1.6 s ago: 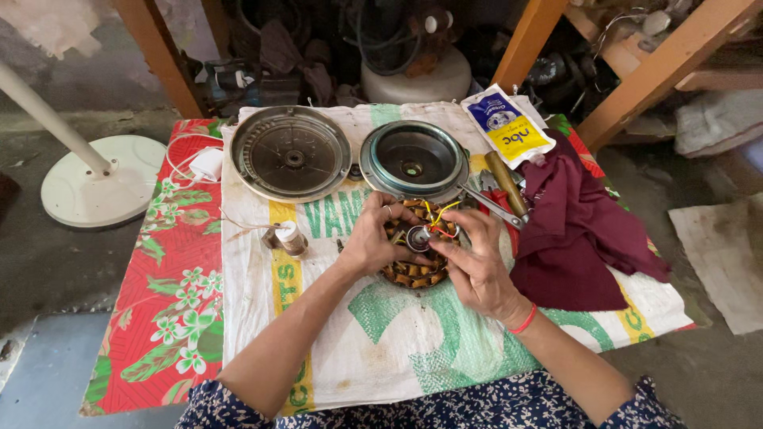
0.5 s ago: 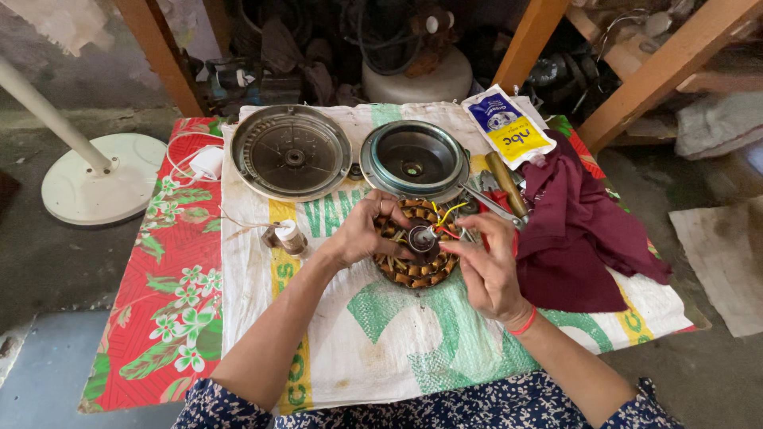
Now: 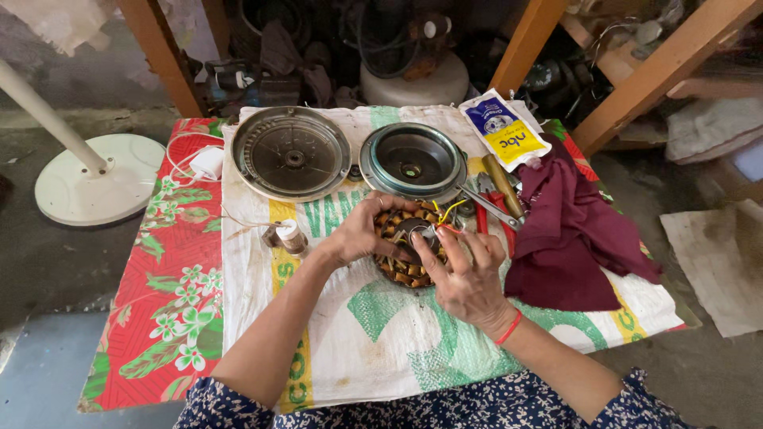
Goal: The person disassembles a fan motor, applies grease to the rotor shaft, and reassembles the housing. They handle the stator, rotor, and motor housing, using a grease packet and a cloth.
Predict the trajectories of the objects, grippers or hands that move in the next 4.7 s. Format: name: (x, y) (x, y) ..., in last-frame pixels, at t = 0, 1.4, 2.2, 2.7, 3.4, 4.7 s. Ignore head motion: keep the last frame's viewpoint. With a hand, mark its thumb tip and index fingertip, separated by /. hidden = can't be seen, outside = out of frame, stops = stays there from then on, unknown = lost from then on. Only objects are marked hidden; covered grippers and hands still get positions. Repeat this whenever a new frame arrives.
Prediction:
right hand: (445, 258)/(416, 237) (446, 262)/(422, 249) (454, 259)/(435, 246) (445, 262)/(417, 245) (458, 253)/(443, 235) (445, 237)/(416, 234)

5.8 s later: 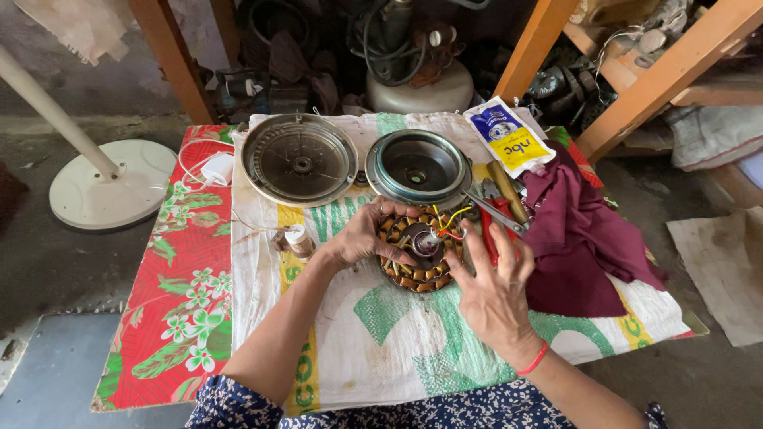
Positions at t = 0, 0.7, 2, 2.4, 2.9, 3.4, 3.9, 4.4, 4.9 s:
right hand: (468, 275)/(452, 250) (485, 271)/(449, 238) (463, 279)/(422, 251) (478, 254)/(452, 232) (455, 268)/(438, 245) (462, 263)/(448, 228) (413, 280)/(428, 212) (433, 290)/(446, 233) (432, 297)/(438, 244)

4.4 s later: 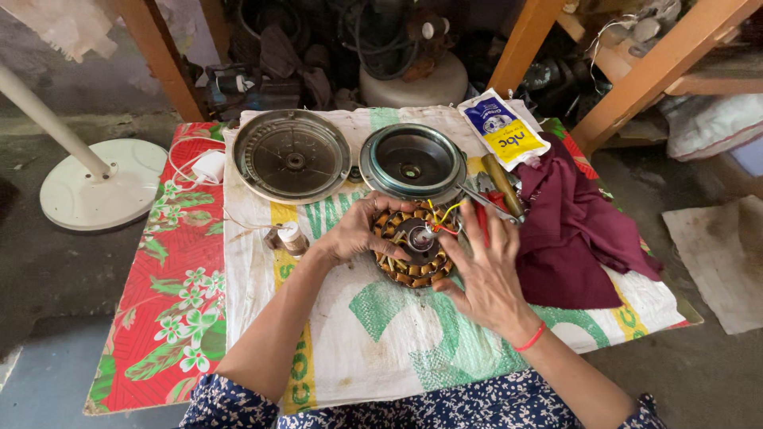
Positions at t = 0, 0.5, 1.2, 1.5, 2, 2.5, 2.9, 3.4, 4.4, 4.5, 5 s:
maroon cloth: (575, 230) (575, 230) (575, 230) (575, 230) (580, 209) (565, 208) (563, 215) (548, 225) stops
left hand: (404, 260)/(412, 210) (403, 257)/(411, 209) (406, 257)/(415, 208) (407, 257)/(414, 206) (528, 315)/(522, 280) (511, 219)/(530, 217) (531, 235)/(535, 251) (494, 337)/(491, 313) (397, 204)/(394, 202) (396, 206)/(393, 203) (396, 211)/(389, 205)
right hand: (429, 285)/(442, 227) (428, 292)/(433, 239) (439, 290)/(440, 242) (456, 287)/(461, 243) (555, 230)/(561, 223) (529, 256)/(537, 228) (532, 261)/(525, 246) (492, 276)/(472, 246) (462, 260)/(435, 235) (451, 264)/(440, 229) (393, 285)/(423, 238)

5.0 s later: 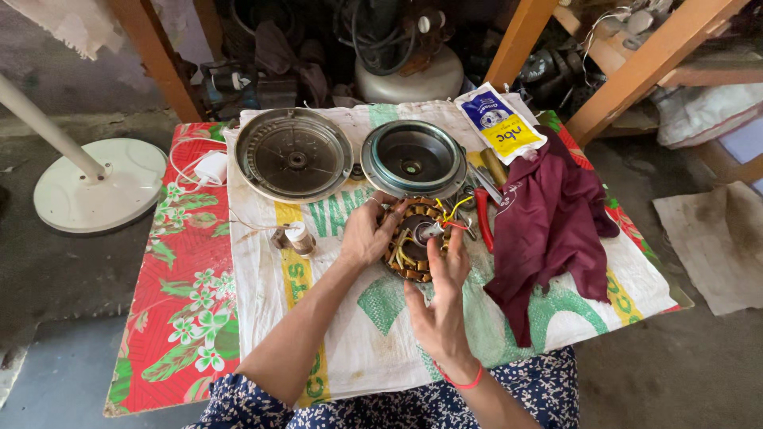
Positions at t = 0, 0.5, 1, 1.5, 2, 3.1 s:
motor housing with teal rotor ring: (414, 160) (414, 160) (414, 160) (414, 160) (414, 153) (413, 144)
left hand: (401, 208)/(394, 202) (403, 207)/(397, 204) (406, 208)/(399, 204) (394, 198)/(389, 208) (371, 168)/(376, 183) (390, 142)/(395, 136)
right hand: (403, 282)/(431, 234) (470, 267)/(456, 231) (464, 271)/(445, 239) (520, 218)/(547, 191) (427, 186)/(426, 183) (417, 167)/(424, 165)

